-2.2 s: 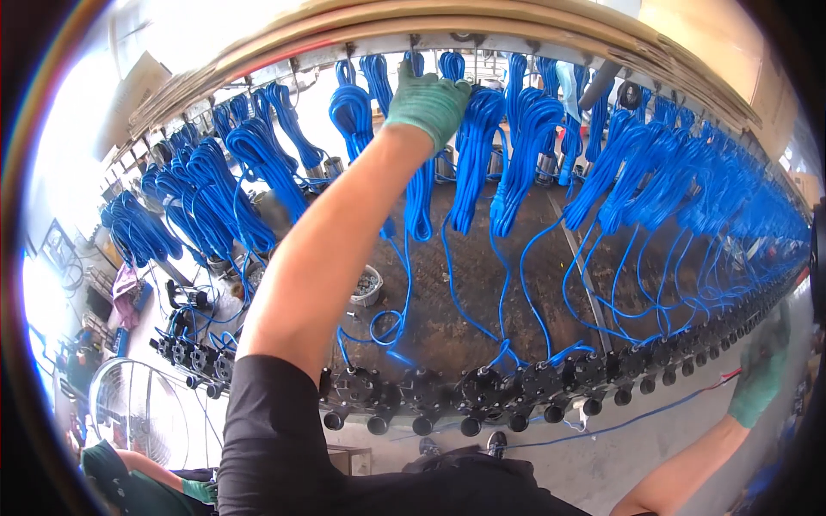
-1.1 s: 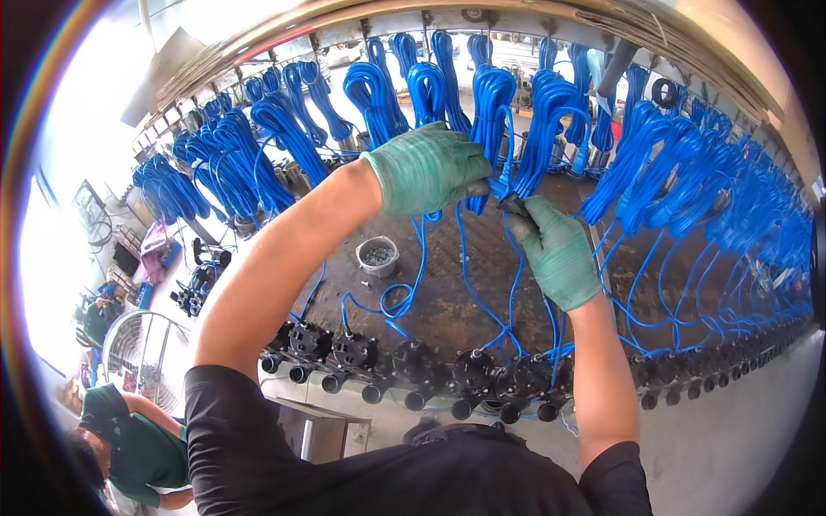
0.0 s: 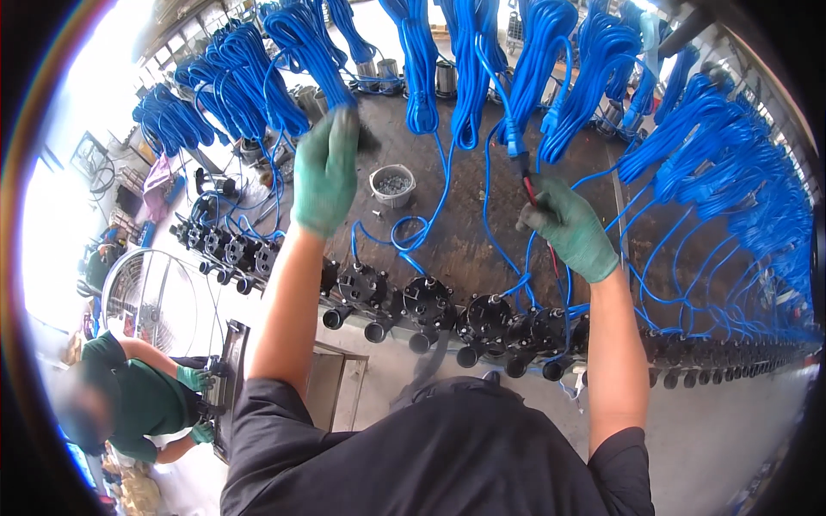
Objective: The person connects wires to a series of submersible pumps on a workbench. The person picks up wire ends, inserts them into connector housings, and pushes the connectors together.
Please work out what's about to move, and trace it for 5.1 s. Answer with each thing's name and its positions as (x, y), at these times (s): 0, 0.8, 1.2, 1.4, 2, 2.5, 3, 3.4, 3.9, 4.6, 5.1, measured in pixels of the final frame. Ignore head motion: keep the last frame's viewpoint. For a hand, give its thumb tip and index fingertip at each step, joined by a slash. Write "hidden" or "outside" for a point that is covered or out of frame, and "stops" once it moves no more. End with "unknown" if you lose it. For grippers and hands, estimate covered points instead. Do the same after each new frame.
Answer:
black test connector with red and blue lead: (521, 164) (520, 156) (514, 154) (505, 154) (485, 158) (477, 151) (507, 159) (525, 155) (523, 153) (633, 234) (600, 173)
blue power cord plug: (514, 137) (512, 131) (507, 130) (500, 132) (477, 136) (479, 129) (499, 138) (518, 133) (516, 137) (482, 62) (533, 123)
blue power cord plug: (551, 119) (551, 119) (551, 119) (551, 119) (551, 119) (551, 119) (551, 119) (551, 119) (551, 119) (551, 119) (573, 112)
left hand: (351, 121)/(363, 135) (441, 278)/(437, 282) (429, 283)/(425, 287) (426, 282)/(424, 286) (410, 270)/(406, 278) (399, 262)/(396, 270) (427, 268)/(420, 265) (430, 266)/(419, 273) (462, 132)/(465, 139) (475, 85)/(461, 53) (587, 111)/(565, 118)
right hand: (524, 216)/(524, 184) (546, 310)/(559, 282) (550, 308)/(555, 286) (548, 307)/(551, 289) (542, 310)/(545, 291) (530, 310)/(536, 290) (546, 314)/(553, 296) (552, 292)/(581, 267) (505, 150)/(512, 144) (626, 240)/(605, 222) (608, 168)/(588, 176)

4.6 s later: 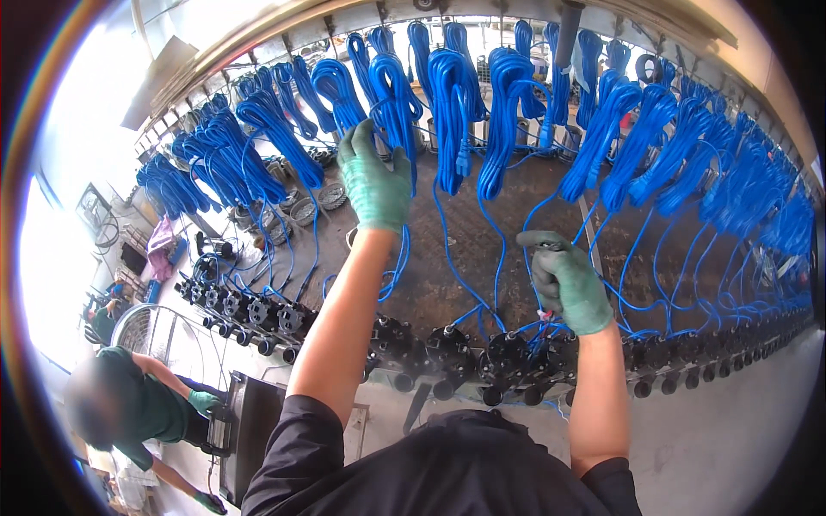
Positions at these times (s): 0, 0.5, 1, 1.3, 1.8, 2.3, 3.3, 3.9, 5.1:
black test connector with red and blue lead: (550, 246) (513, 199) (496, 181) (484, 174) (489, 192) (509, 192) (509, 191) (515, 200) (494, 193)
blue power cord plug: (377, 133) (410, 173) stops
blue power cord plug: (462, 161) (478, 150) (479, 168) (471, 163) (480, 173) (498, 175) (501, 181) (505, 182) (480, 152)
left hand: (391, 148)/(372, 125) (491, 146)/(478, 157) (470, 141)/(475, 148) (470, 148)/(477, 152) (365, 253)/(373, 246) (468, 328)/(462, 314) (468, 330)/(459, 340) (469, 322)/(461, 323) (479, 148)/(495, 167)
right hand: (540, 253)/(523, 242) (515, 192)/(507, 204) (498, 174)/(493, 203) (481, 175)/(475, 182) (520, 268)/(516, 240) (531, 309)/(533, 287) (527, 309)/(532, 296) (529, 319)/(537, 305) (499, 173)/(498, 206)

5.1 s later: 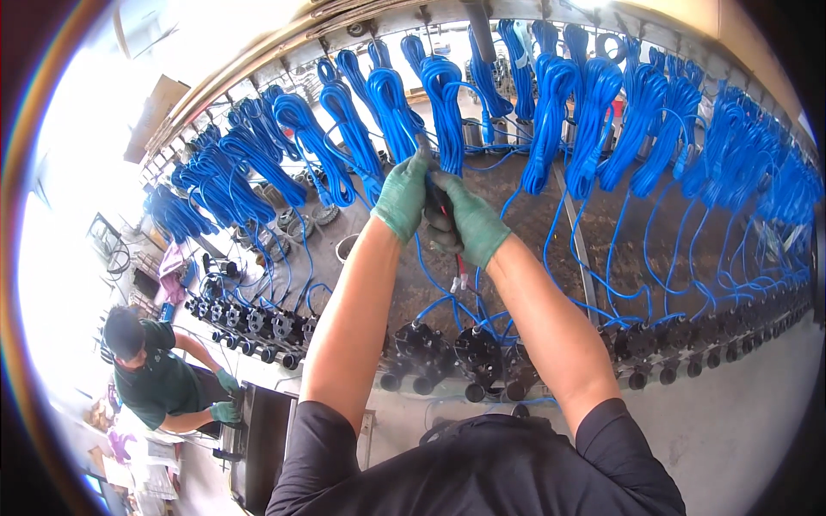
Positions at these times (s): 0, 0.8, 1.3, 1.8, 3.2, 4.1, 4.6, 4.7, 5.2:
black test connector with red and blue lead: (435, 191) (756, 388) (656, 265) (600, 185) (504, 174) (490, 169) (491, 167) (491, 167) (496, 162)
blue power cord plug: (423, 155) (380, 148) hidden hidden (386, 180) stops
blue power cord plug: (488, 132) (488, 132) (470, 112) (471, 136) (492, 156) (484, 158) (484, 152) (483, 151) (488, 147)
left hand: (422, 152)/(442, 167) (395, 152)/(379, 136) (479, 115)/(468, 106) (465, 117)/(471, 115) (403, 250)/(418, 253) (486, 329)/(485, 328) (481, 326)/(476, 326) (477, 320)/(477, 321) (487, 288)/(485, 296)
right hand: (438, 172)/(440, 202) (753, 398)/(744, 343) (676, 256)/(644, 242) (627, 183)/(591, 200) (526, 235)/(519, 224) (532, 304)/(540, 295) (530, 306)/(540, 296) (530, 306)/(540, 296) (572, 284)/(563, 283)

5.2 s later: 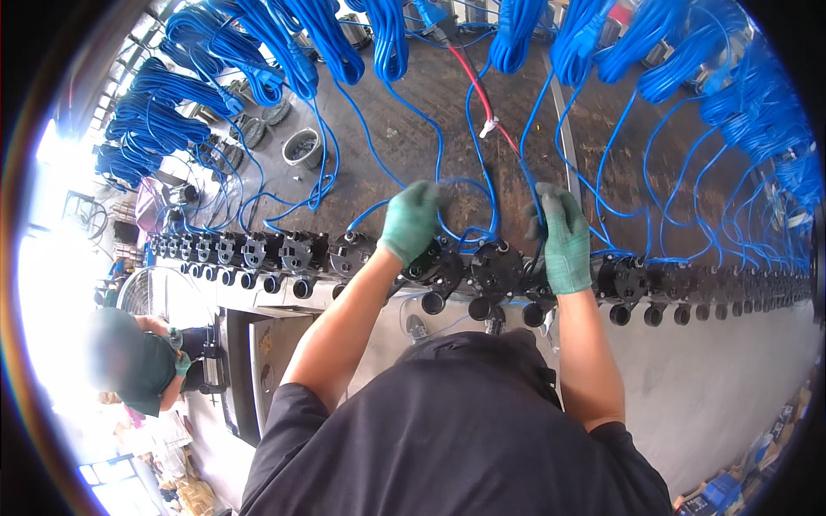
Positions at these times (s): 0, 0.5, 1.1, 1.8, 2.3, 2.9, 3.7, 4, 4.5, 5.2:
black test connector with red and blue lead: (447, 32) (431, 37) (444, 39) (458, 82) (661, 166) (622, 133) (573, 77) (556, 77) (557, 98) (558, 83)
blue power cord plug: (431, 13) (418, 16) (406, 3) outside outside outside outside outside outside hidden
blue power cord plug: hidden hidden hidden hidden (518, 38) (575, 41) (560, 52) (551, 50) (553, 73) (555, 65)
left hand: (439, 190)/(438, 198) (406, 187)/(400, 185) outside outside (510, 8)/(519, 9) outside/(584, 14) (559, 21)/(559, 41) (544, 16)/(559, 33) (430, 212)/(442, 219) (507, 246)/(494, 242)
right hand: (548, 195)/(537, 191) (549, 206)/(536, 187) (476, 156)/(492, 118) (418, 90)/(441, 91) (661, 171)/(651, 131) (615, 144)/(609, 135) (565, 84)/(571, 103) (553, 107)/(545, 97) (552, 203)/(553, 178) (549, 275)/(546, 267)

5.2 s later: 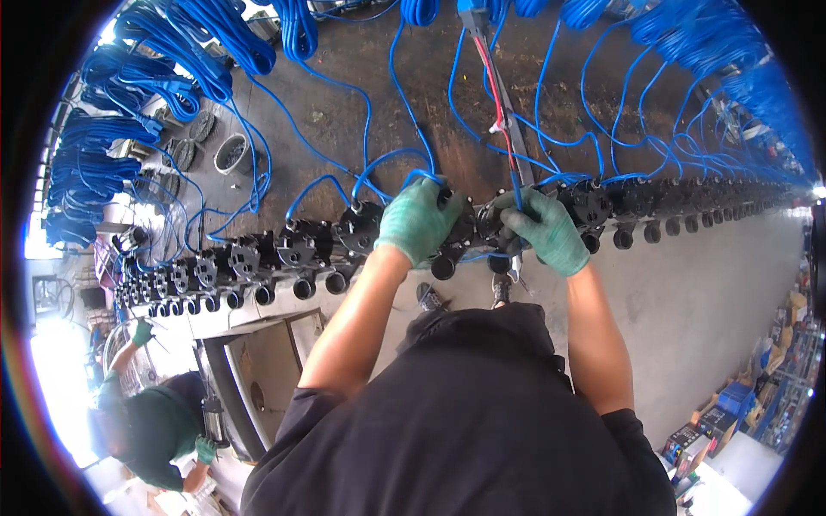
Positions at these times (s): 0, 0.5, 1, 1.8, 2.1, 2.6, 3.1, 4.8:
black test connector with red and blue lead: (475, 22) (442, 30) (440, 18) (450, 21) (519, 37) (530, 52) (472, 74) (615, 165)
left hand: (455, 197)/(440, 196) (437, 192)/(430, 199) (428, 191)/(428, 199) (438, 175)/(426, 190) (446, 176)/(436, 188) (451, 175)/(438, 191) (433, 176)/(428, 189) (405, 159)/(400, 166)
right hand: (505, 216)/(500, 209) (505, 222)/(495, 221) (502, 218)/(492, 217) (533, 269)/(519, 266) (591, 235)/(588, 232) (590, 264)/(594, 267) (575, 279)/(574, 278) (756, 232)/(758, 218)

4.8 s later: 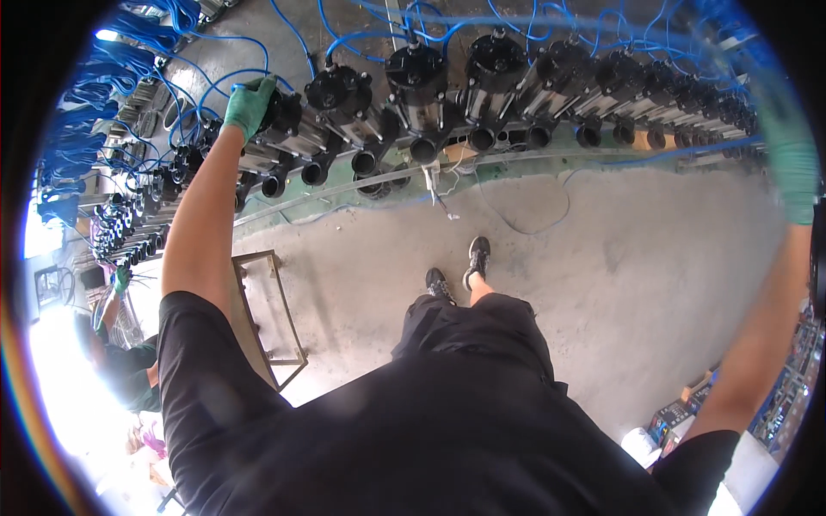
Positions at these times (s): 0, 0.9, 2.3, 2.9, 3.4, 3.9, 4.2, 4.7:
black test connector with red and blue lead: (432, 19) outside outside outside outside outside outside outside
left hand: (261, 88)/(264, 96) (284, 105)/(281, 110) outside unknown
right hand: (708, 72)/(710, 64) (542, 139)/(548, 138) outside outside outside outside outside outside

